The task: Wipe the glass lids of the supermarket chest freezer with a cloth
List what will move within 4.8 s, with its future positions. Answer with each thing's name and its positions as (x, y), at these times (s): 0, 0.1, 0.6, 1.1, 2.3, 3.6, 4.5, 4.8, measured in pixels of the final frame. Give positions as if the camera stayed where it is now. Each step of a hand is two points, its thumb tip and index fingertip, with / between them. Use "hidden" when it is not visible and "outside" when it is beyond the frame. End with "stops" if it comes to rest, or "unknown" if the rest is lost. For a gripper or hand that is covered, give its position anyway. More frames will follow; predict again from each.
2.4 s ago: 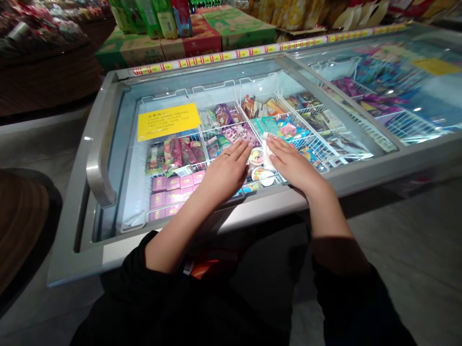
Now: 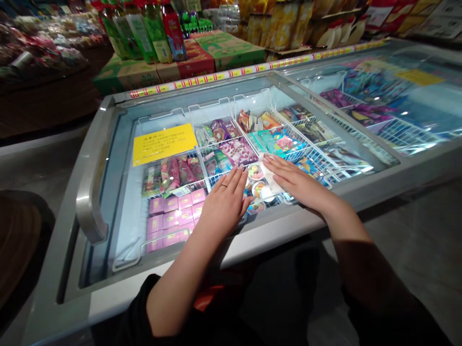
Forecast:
white cloth: (271, 175) (278, 171) (274, 170) (263, 167) (224, 157) (219, 176) (220, 171) (210, 166)
left hand: (249, 196)/(248, 172) (250, 196)/(249, 172) (250, 196)/(248, 174) (244, 195)/(240, 173) (213, 188)/(212, 167) (200, 185)/(201, 163) (199, 184)/(197, 165) (190, 181)/(187, 161)
right hand: (273, 174)/(259, 160) (278, 171)/(265, 156) (272, 170)/(259, 155) (260, 164)/(248, 152) (227, 162)/(214, 148) (223, 178)/(204, 163) (218, 175)/(205, 160) (211, 172)/(198, 159)

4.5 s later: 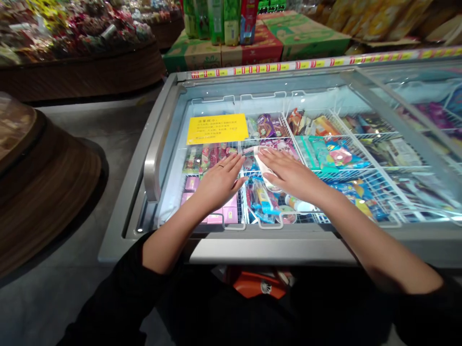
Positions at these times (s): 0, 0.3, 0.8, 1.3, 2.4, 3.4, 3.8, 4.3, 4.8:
white cloth: (266, 169) (257, 161) (248, 162) (242, 163) (222, 160) (218, 162) (199, 166) (195, 169) (186, 169)
left hand: (243, 177)/(244, 158) (236, 171)/(236, 151) (233, 172)/(234, 152) (226, 167)/(227, 149) (207, 156)/(207, 142) (186, 156)/(189, 137) (171, 161)/(178, 143) (167, 161)/(173, 143) (165, 158)/(171, 141)
right hand: (264, 173)/(253, 154) (257, 168)/(246, 152) (249, 169)/(237, 152) (241, 171)/(229, 154) (224, 166)/(211, 155) (218, 166)/(206, 154) (203, 174)/(189, 163) (197, 176)/(185, 165) (187, 176)/(177, 165)

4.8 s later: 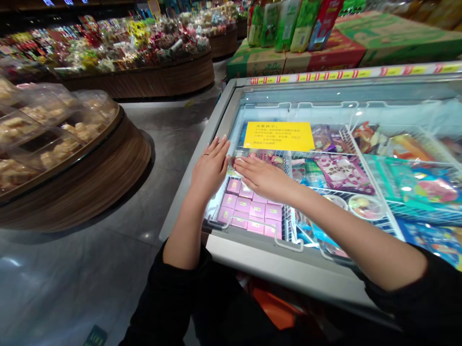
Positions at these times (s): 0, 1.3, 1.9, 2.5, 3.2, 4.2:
white cloth: (240, 170) (248, 152) (256, 144) (248, 143) (245, 145) (264, 142)
left hand: (226, 157)/(233, 141) (238, 140)/(241, 130) (239, 140)/(241, 130) (240, 142)/(243, 132) (232, 140)/(234, 128) (244, 146)/(251, 133)
right hand: (241, 177)/(231, 165) (248, 161)/(241, 148) (255, 154)/(248, 141) (249, 151)/(245, 139) (248, 154)/(239, 143) (266, 152)/(258, 140)

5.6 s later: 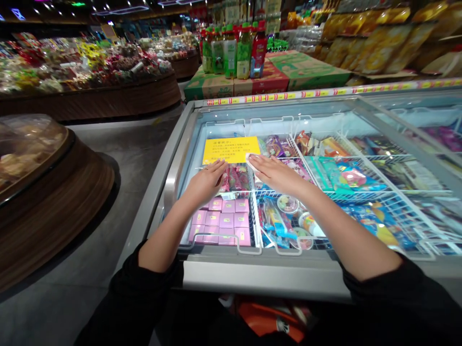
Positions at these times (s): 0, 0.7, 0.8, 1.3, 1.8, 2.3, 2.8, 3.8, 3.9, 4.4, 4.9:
white cloth: (252, 162) (260, 155) (260, 160) (272, 154) (272, 161) (274, 166) (271, 177) (281, 160) (278, 161) (280, 161) (288, 157)
left hand: (223, 176)/(229, 165) (252, 168)/(255, 157) (256, 165)/(258, 154) (254, 174)/(257, 163) (254, 175)/(257, 164) (255, 176)/(257, 164) (252, 177)/(256, 165) (268, 174)/(271, 161) (268, 174)/(271, 161) (274, 176)/(275, 163) (283, 171)/(282, 156)
right hand: (254, 172)/(244, 159) (262, 164)/(253, 153) (261, 170)/(251, 159) (275, 165)/(266, 152) (275, 174)/(264, 158) (277, 180)/(264, 164) (279, 192)/(263, 175) (283, 173)/(272, 156) (282, 176)/(269, 159) (283, 178)/(272, 158) (289, 171)/(279, 154)

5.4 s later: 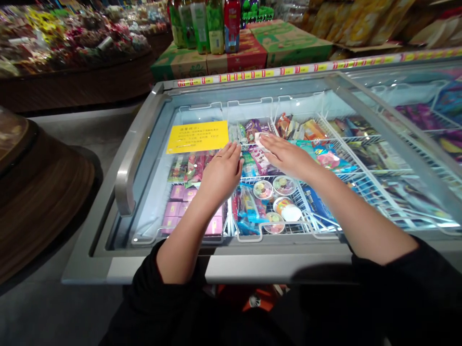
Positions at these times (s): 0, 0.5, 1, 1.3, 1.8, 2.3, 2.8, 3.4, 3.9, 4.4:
white cloth: (261, 142) (267, 145) (271, 162) (259, 167) (266, 151) (269, 144) (277, 139) (283, 135) (290, 141) (281, 168)
left hand: (241, 160)/(247, 144) (243, 164)/(246, 150) (239, 165)/(242, 150) (243, 168)/(248, 153) (247, 169)/(253, 155) (257, 167)/(262, 152) (264, 161)/(269, 146) (263, 163)/(267, 149) (264, 164)/(272, 147) (267, 162)/(277, 140)
right hand: (264, 155)/(254, 138) (270, 158)/(259, 140) (274, 178)/(258, 158) (260, 182)/(246, 159) (269, 164)/(257, 144) (271, 157)/(261, 138) (275, 152)/(270, 132) (283, 147)/(275, 130) (288, 156)/(278, 137) (292, 184)/(270, 174)

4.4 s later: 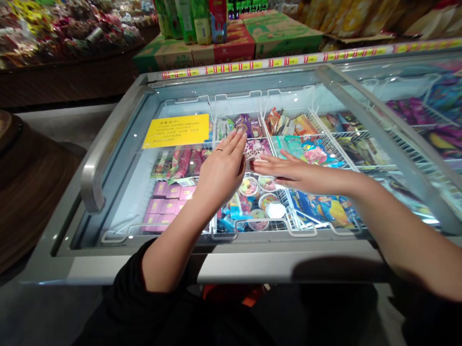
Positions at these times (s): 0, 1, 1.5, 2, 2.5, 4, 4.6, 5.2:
white cloth: (258, 163) (282, 170) (289, 175) (286, 168) (285, 161) (282, 170) (301, 187) (316, 175)
left hand: (242, 156)/(253, 133) (297, 190)/(304, 168) (308, 205)/(309, 176) (313, 202)/(306, 165) (309, 180)/(295, 154) (298, 190)/(294, 167) (323, 211)/(319, 183) (337, 201)/(330, 171)
right hand: (269, 180)/(247, 169) (299, 141)/(284, 130) (302, 144)/(287, 133) (308, 141)/(292, 130) (315, 140)/(299, 130) (316, 144)/(299, 134) (323, 141)/(304, 133) (331, 139)/(314, 129)

